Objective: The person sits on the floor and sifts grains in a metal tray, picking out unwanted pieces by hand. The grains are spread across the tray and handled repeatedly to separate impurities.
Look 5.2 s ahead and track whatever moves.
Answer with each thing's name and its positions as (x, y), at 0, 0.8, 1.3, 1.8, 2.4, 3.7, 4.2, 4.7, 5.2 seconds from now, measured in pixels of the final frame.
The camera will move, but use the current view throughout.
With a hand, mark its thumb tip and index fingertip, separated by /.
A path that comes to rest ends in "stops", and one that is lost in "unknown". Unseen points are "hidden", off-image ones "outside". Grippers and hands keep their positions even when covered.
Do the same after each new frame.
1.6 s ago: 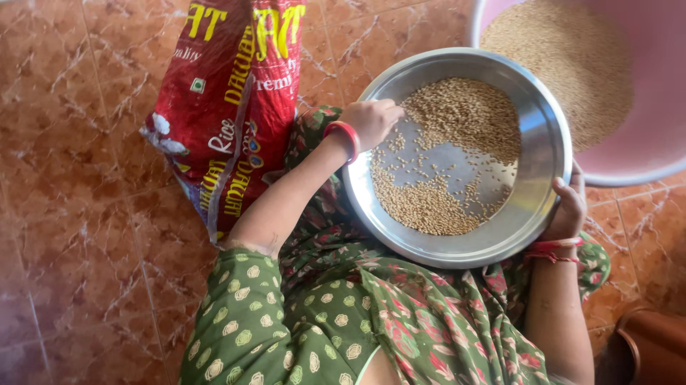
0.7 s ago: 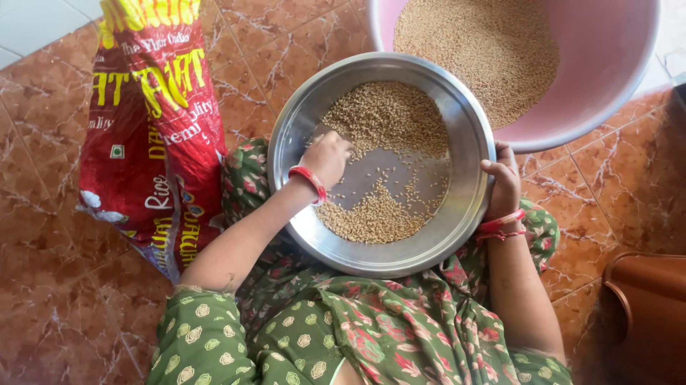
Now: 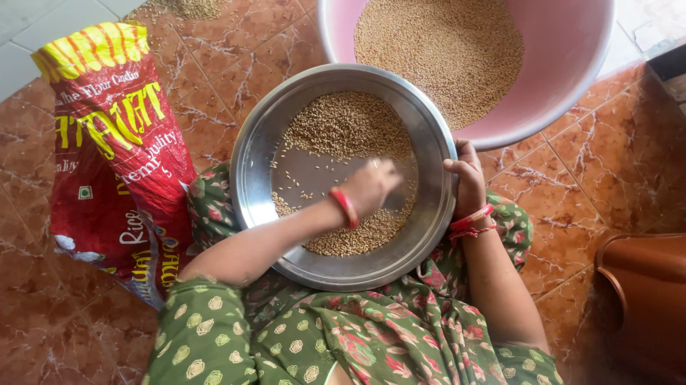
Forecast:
left hand: (389, 187)/(395, 184) (325, 190)/(333, 178) (341, 223)/(348, 211) (376, 233)/(383, 226) (380, 231)/(382, 225) (359, 177)/(357, 178) (298, 123)/(297, 123) (299, 151)/(292, 151) (297, 150)/(295, 151)

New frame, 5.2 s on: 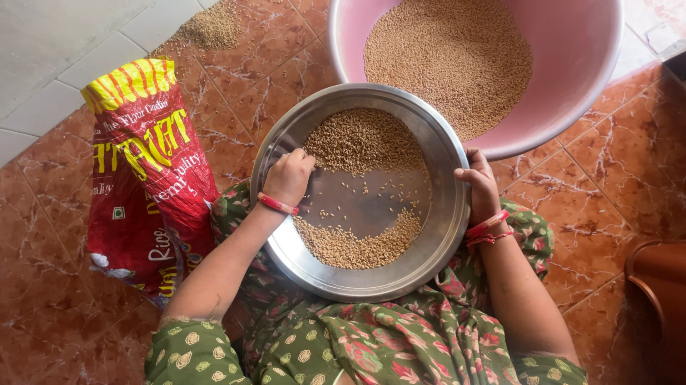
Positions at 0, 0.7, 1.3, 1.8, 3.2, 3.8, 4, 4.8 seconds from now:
left hand: (310, 165)/(308, 167) (322, 171)/(319, 170) (275, 132)/(271, 114) (327, 210)/(330, 201) (330, 196)/(325, 193) (342, 185)/(338, 187) (335, 183)/(336, 183) (275, 136)/(270, 120)

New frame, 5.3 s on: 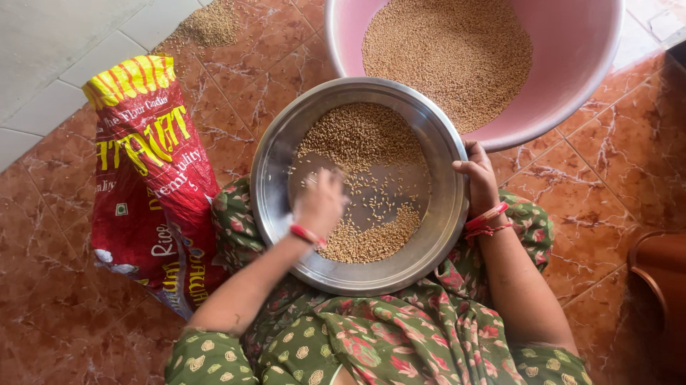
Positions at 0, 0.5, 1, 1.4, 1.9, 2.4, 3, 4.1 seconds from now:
left hand: (346, 202)/(337, 183) (374, 214)/(378, 207) (389, 247)/(400, 236) (327, 210)/(334, 209) (384, 197)/(383, 197) (397, 209)/(395, 203) stops

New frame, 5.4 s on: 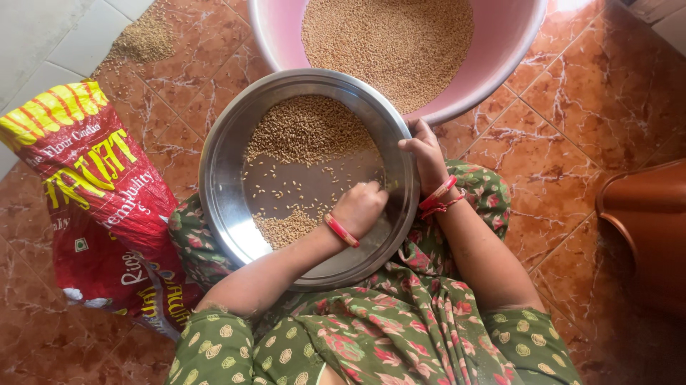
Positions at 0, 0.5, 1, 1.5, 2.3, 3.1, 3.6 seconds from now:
left hand: (378, 202)/(378, 201) (317, 173)/(319, 170) (319, 170)/(316, 169) (315, 168)/(312, 168) (328, 190)/(324, 186) (306, 186)/(308, 177) (337, 235)/(343, 223)

